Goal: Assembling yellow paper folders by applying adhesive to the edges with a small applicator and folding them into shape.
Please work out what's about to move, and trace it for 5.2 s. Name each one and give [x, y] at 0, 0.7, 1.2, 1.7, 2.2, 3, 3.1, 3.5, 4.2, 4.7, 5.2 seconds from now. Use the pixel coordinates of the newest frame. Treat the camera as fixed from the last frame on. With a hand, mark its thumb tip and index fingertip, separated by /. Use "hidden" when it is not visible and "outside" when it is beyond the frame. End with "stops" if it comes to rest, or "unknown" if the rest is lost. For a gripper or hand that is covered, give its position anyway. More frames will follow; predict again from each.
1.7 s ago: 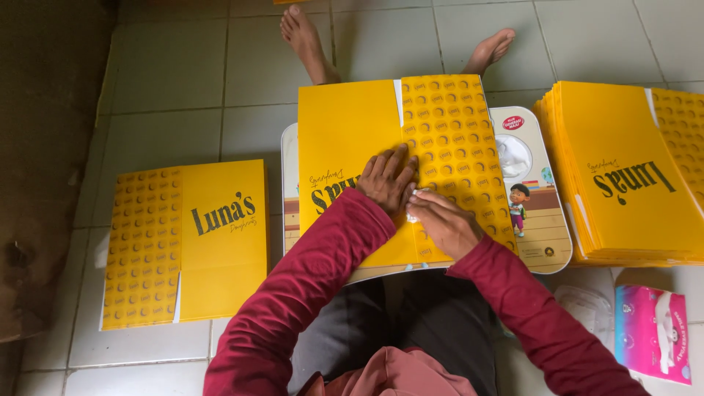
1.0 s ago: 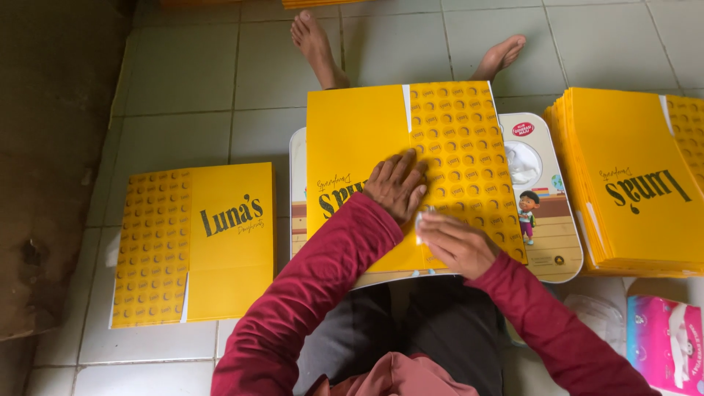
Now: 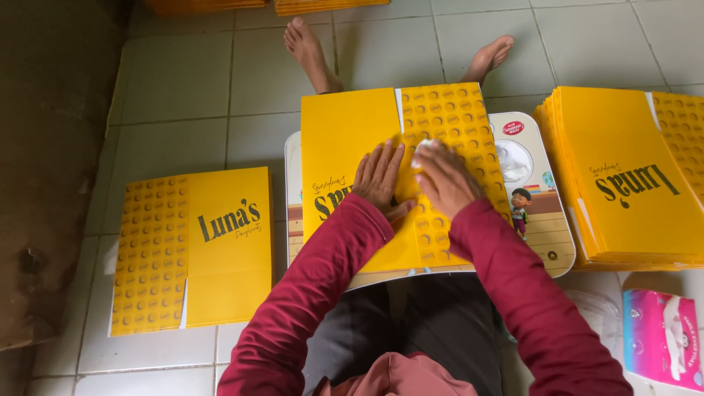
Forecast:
crumpled white tissue wad: [425, 151] [489, 223] [482, 241] [482, 241] [444, 250] [447, 244] [449, 244] [464, 241] [460, 223] [452, 217] [454, 217]
left hand: [412, 203]/[401, 146] [429, 220]/[426, 170] [422, 234]/[427, 175] [420, 238]/[428, 175] [429, 231]/[428, 173] [427, 237]/[429, 176] [425, 238]/[429, 177] [427, 234]/[429, 176] [419, 211]/[417, 170] [416, 210]/[409, 173] [417, 212]/[411, 175]
right hand: [419, 174]/[412, 158] [482, 266]/[474, 240] [490, 258]/[470, 248] [492, 258]/[472, 247] [446, 267]/[429, 257] [445, 261]/[435, 249] [446, 260]/[437, 248] [462, 258]/[452, 246] [445, 237]/[447, 223] [442, 228]/[430, 214] [449, 228]/[435, 213]

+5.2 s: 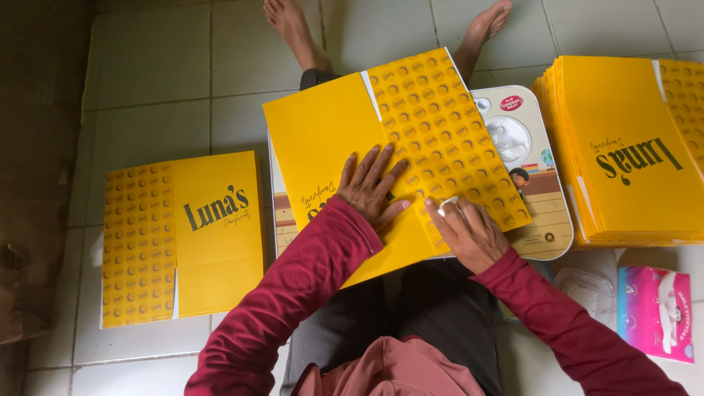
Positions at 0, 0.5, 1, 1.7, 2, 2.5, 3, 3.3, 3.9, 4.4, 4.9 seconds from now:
yellow printed paper folder: [393, 166] [394, 164] [392, 161] [390, 159] [390, 162] [389, 176] stops
crumpled white tissue wad: [448, 207] [447, 206] [462, 233] [461, 235] [460, 231] [458, 243] [477, 117] [478, 119] [482, 123] [484, 127] hidden
left hand: [410, 201]/[403, 162] [415, 203]/[405, 161] [416, 201]/[406, 161] [415, 204]/[403, 166] [415, 206]/[404, 166] [407, 220]/[399, 177] [405, 200]/[398, 165] stops
right hand: [442, 218]/[427, 203] [441, 220]/[428, 202] [464, 243]/[449, 242] [455, 246]/[446, 241] [454, 244]/[439, 232] [452, 261]/[438, 249] [464, 121]/[469, 110] [462, 114]/[468, 100] [462, 106]/[467, 93] [464, 98]/[470, 93] [469, 95]/[473, 96]

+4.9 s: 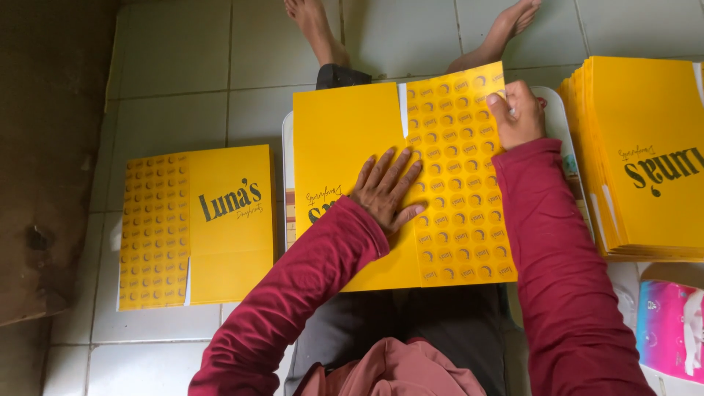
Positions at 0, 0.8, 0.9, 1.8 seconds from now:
right hand: [492, 97]/[496, 99] [434, 260]/[422, 238] [433, 293]/[421, 270] [453, 275]/[436, 271]

